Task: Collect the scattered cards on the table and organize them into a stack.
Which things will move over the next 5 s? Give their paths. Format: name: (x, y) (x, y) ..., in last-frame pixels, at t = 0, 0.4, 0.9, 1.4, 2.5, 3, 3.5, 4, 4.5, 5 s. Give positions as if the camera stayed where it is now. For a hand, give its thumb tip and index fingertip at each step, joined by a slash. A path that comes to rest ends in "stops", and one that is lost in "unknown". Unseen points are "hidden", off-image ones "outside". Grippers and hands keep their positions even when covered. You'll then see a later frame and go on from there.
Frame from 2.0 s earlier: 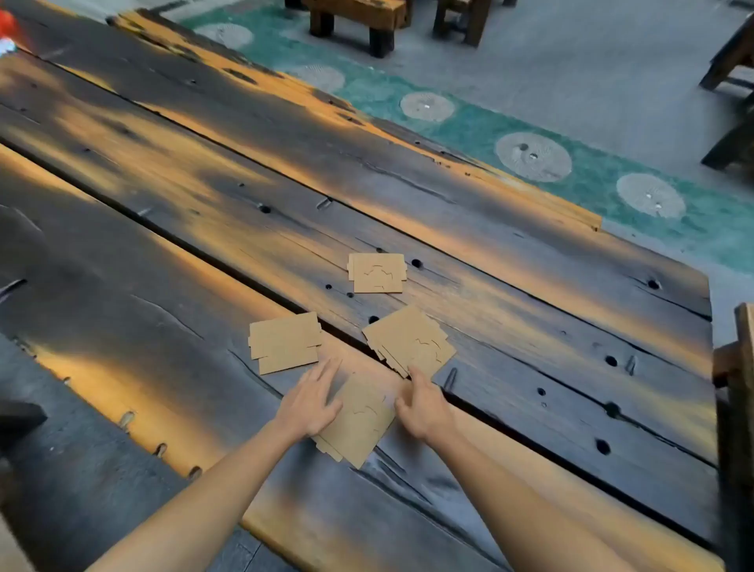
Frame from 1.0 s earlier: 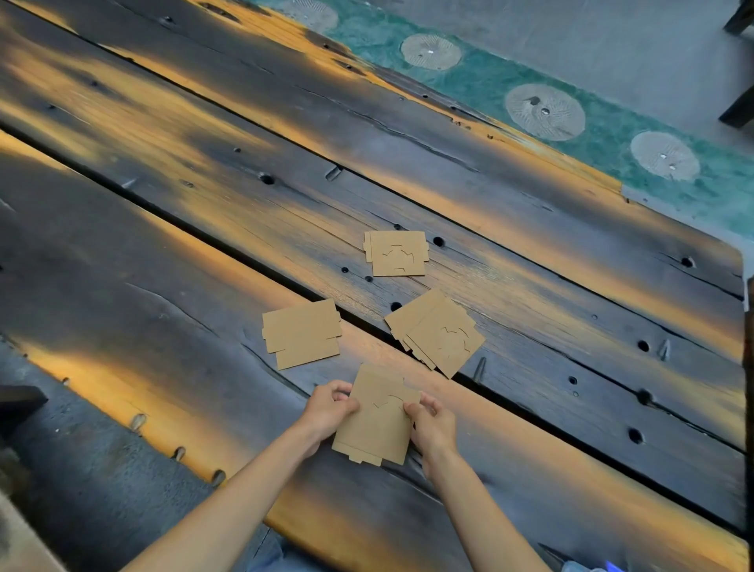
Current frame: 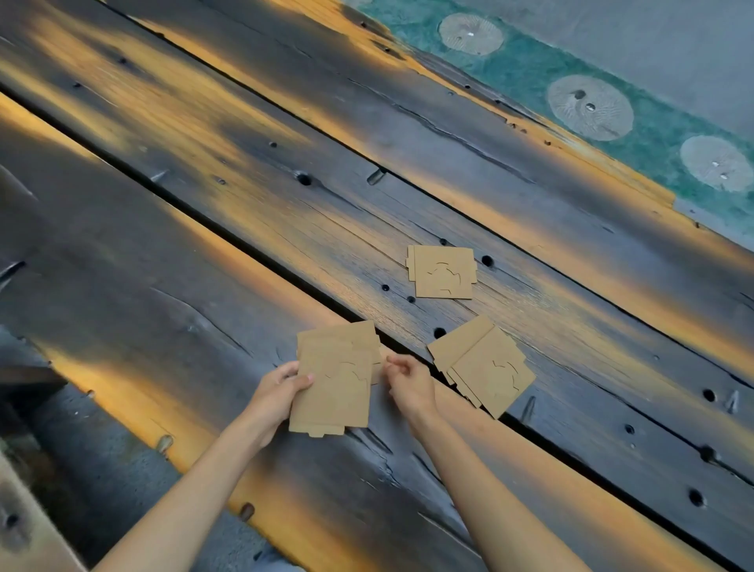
stack of brown cardboard cards: (332, 389) (285, 375) (293, 370) (335, 381) (390, 366) (383, 315) (372, 314) (385, 334) (438, 414) (429, 424)
brown cardboard card: (348, 342) (342, 355) (361, 356) (339, 374) hidden hidden hidden hidden hidden hidden
brown cardboard card: (443, 271) (443, 271) (443, 271) (443, 271) (443, 271) (442, 271) (444, 268) (470, 321) (447, 409) hidden
left hand: (310, 377)/(319, 371) (258, 376)/(267, 365) (267, 370)/(274, 361) (312, 369)/(320, 362) (362, 355)/(375, 350) (358, 307)/(370, 300) (347, 306)/(357, 300) (365, 325)/(376, 318) (412, 389)/(427, 383) (408, 412)/(418, 400)
right hand: (388, 363)/(386, 361) (335, 362)/(375, 330) (377, 351)/(401, 332) (404, 382)/(393, 353) (383, 407)/(376, 375) (440, 279)/(480, 282) (443, 280)/(474, 268) (501, 315)/(495, 310) (468, 391)/(479, 375) (501, 400)/(510, 400)

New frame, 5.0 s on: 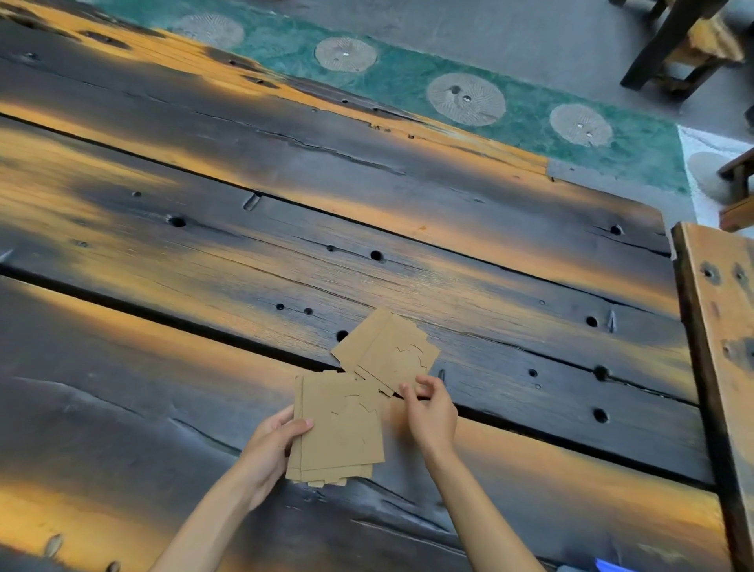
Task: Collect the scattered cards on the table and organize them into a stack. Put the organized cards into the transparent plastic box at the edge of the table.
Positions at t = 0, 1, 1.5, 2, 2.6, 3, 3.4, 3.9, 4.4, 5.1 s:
stack of brown cardboard cards: (337, 427) (329, 395) (352, 404) (336, 431) (313, 410) (316, 409) (342, 430) (365, 463) (439, 483) outside
brown cardboard card: (398, 356) (420, 345) (371, 398) (345, 425) hidden hidden hidden hidden hidden hidden
brown cardboard card: (359, 340) (359, 340) (359, 340) (359, 340) (384, 348) (412, 342) (374, 429) (375, 457) hidden hidden
left hand: (312, 422)/(323, 407) (305, 393)/(315, 380) (323, 406)/(328, 390) (315, 441)/(317, 419) (291, 419)/(293, 397) (293, 413)/(297, 394) (320, 422)/(331, 407) (339, 460)/(347, 436) (413, 489)/(412, 455) outside
right hand: (403, 382)/(415, 379) (442, 371)/(450, 365) (403, 418)/(407, 403) (383, 435)/(384, 431) (393, 385)/(414, 370) (430, 386)/(435, 374) (417, 411)/(412, 406) (430, 429)/(404, 419) (461, 510)/(474, 483) outside

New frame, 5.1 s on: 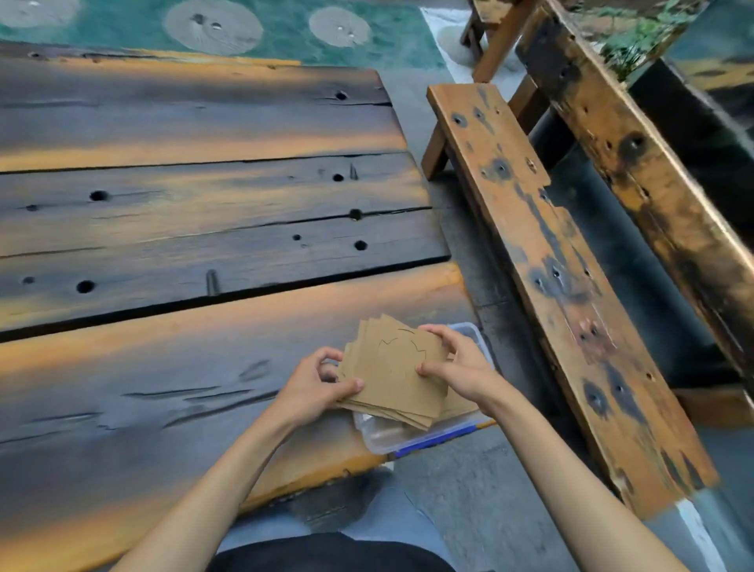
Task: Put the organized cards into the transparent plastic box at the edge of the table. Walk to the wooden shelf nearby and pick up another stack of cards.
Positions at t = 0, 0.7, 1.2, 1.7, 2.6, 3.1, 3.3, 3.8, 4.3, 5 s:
stack of brown cardboard cards: (395, 372) (431, 386) (429, 390) (426, 395) (432, 396) stops
left hand: (362, 385)/(347, 368) (422, 411)/(402, 387) (425, 394)/(401, 381) (435, 394)/(401, 385) (432, 397)/(416, 389) (430, 396)/(406, 377) (430, 396)/(409, 378) (428, 394)/(404, 376) (383, 390)/(362, 366) (279, 554)/(219, 535)
right hand: (421, 374)/(418, 336) (458, 375)/(444, 347) (430, 388)/(423, 342) (435, 408)/(411, 354) (431, 395)/(409, 357) (435, 395)/(415, 357) (436, 396)/(415, 357) (455, 365)/(441, 342) (400, 359)/(390, 346) (325, 459)/(308, 435)

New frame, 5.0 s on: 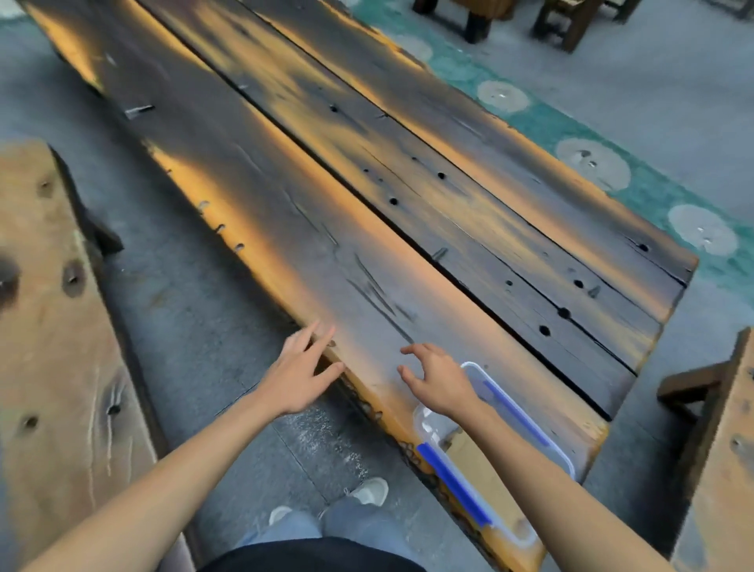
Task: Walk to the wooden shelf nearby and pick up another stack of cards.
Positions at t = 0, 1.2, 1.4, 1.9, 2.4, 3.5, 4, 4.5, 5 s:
left hand: (340, 363)/(332, 325) outside outside unknown
right hand: (401, 365)/(405, 350) (3, 489)/outside outside unknown

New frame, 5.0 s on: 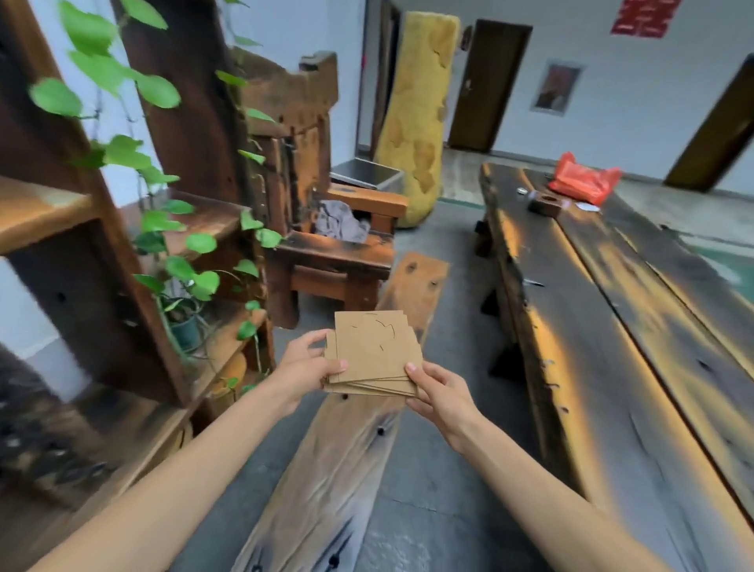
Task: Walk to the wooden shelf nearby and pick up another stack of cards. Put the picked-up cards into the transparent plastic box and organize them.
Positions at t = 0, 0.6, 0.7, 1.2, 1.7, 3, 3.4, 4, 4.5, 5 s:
second stack of brown cardboard cards: (373, 351) (584, 502) (627, 546) outside outside outside outside outside outside outside
left hand: (345, 370)/(337, 339) (546, 512)/(537, 463) (584, 551)/(579, 500) outside outside outside outside outside outside outside
right hand: (409, 365)/(406, 364) (623, 546)/(620, 544) outside outside outside outside outside outside outside outside

